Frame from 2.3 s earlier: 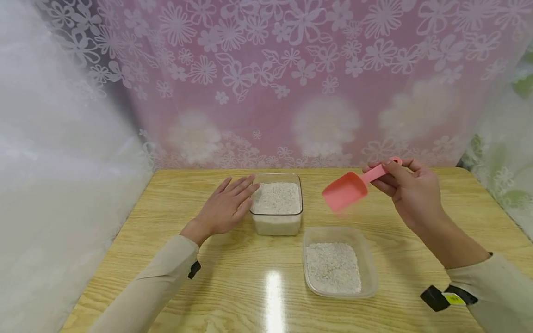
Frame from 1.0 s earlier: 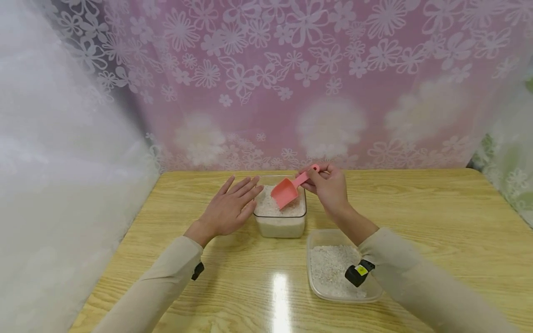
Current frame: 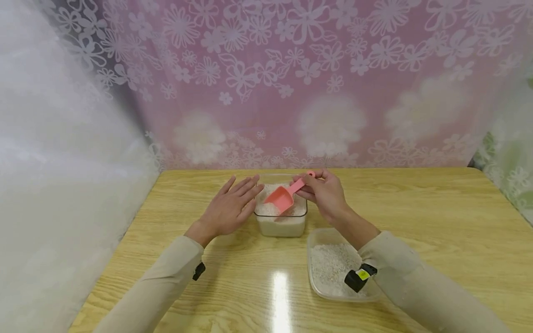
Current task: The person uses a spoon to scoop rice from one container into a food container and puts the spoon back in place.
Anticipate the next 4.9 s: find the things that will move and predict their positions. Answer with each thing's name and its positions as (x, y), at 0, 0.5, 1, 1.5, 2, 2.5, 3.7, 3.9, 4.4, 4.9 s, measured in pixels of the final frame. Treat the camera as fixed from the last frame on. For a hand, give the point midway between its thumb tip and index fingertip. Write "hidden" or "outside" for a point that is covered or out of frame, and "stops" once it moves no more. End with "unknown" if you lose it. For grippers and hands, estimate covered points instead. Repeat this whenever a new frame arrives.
pink plastic scoop: (284, 197) (289, 193) (296, 189) (310, 188) (335, 198) (354, 219) (358, 253) stops
right hand: (309, 175) (318, 175) (326, 171) (341, 170) (367, 179) (385, 198) (393, 229) (394, 230) (392, 230) (396, 227)

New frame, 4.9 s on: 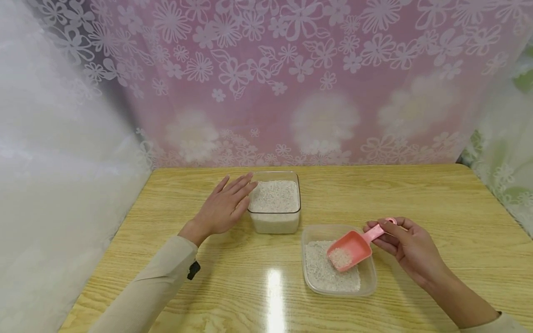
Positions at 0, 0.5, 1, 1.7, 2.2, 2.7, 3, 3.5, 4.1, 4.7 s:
pink plastic scoop: (354, 248) (357, 243) (361, 239) (364, 233) (358, 225) (346, 193) (327, 181) (290, 187) (275, 196) (272, 195)
right hand: (388, 223) (392, 218) (394, 213) (392, 207) (391, 200) (383, 170) (360, 159) (323, 165) (302, 173) (300, 174)

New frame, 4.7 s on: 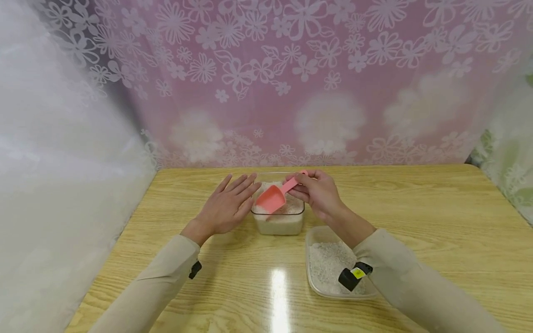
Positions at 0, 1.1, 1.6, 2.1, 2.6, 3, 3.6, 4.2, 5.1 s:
pink plastic scoop: (276, 196) (287, 191) (311, 192) (333, 204) (348, 219) (351, 229) (350, 230) (348, 229) (357, 229)
right hand: (303, 175) (318, 173) (341, 174) (364, 186) (380, 202) (382, 209) (384, 211) (383, 208) (389, 205)

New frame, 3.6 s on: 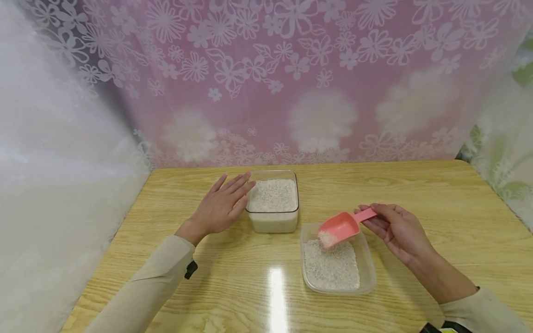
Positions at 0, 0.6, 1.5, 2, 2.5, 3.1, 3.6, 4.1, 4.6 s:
pink plastic scoop: (344, 227) (342, 225) (350, 225) (353, 221) (342, 181) (290, 183) (283, 193) stops
right hand: (377, 206) (375, 204) (381, 201) (387, 196) (382, 159) (312, 158) (305, 170) (304, 175) (311, 178)

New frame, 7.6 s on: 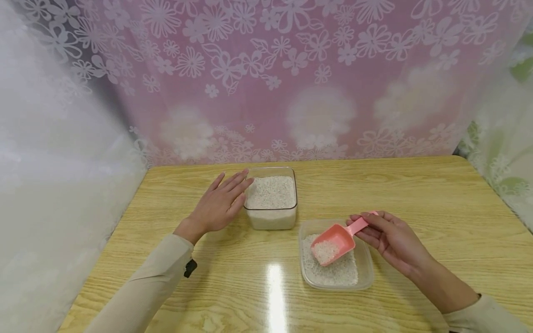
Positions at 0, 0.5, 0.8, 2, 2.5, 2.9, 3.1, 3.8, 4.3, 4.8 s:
pink plastic scoop: (338, 241) (336, 242) (336, 244) (345, 245) (354, 230) (357, 224) (355, 222) (352, 221) (353, 212) (346, 182)
right hand: (375, 219) (372, 219) (371, 219) (377, 218) (387, 206) (393, 201) (392, 200) (385, 199) (394, 188) (387, 161)

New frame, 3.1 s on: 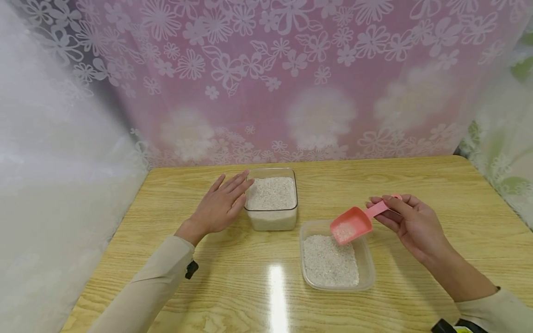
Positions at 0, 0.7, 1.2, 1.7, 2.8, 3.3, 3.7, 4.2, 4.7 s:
pink plastic scoop: (356, 223) (353, 221) (353, 212) (346, 183) (278, 189) (271, 194) (270, 193) (272, 192) (280, 189)
right hand: (393, 200) (385, 199) (394, 189) (387, 162) (307, 167) (298, 175) (301, 175) (304, 173) (311, 173)

